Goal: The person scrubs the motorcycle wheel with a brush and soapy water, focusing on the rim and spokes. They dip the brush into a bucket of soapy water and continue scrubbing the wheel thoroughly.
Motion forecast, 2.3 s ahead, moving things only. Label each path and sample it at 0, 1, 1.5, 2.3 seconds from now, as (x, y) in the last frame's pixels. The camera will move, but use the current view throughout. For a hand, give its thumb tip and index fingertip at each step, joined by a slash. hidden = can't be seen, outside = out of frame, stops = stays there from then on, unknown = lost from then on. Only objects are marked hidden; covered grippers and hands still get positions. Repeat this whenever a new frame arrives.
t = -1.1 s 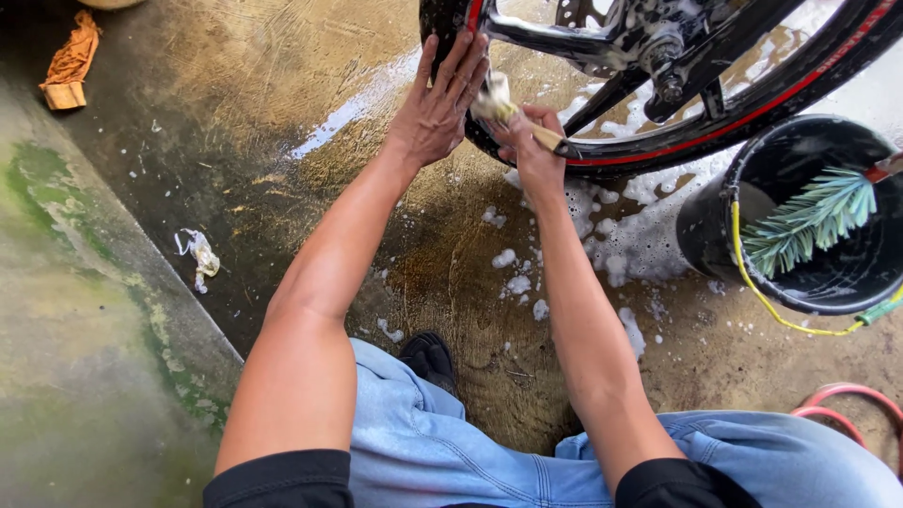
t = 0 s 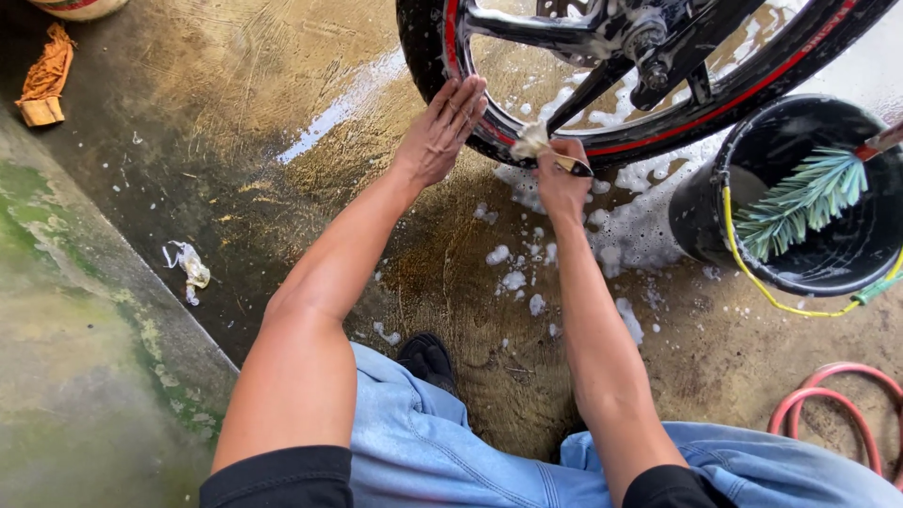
wooden-handled paintbrush: (549, 152) (533, 137) (528, 127) (527, 129)
left hand: (444, 126)/(486, 97) (454, 133)/(489, 102) (458, 134)/(491, 105) (461, 139)/(488, 106)
right hand: (540, 152)/(548, 146) (526, 142)/(525, 129) (517, 128)/(517, 115) (513, 128)/(513, 113)

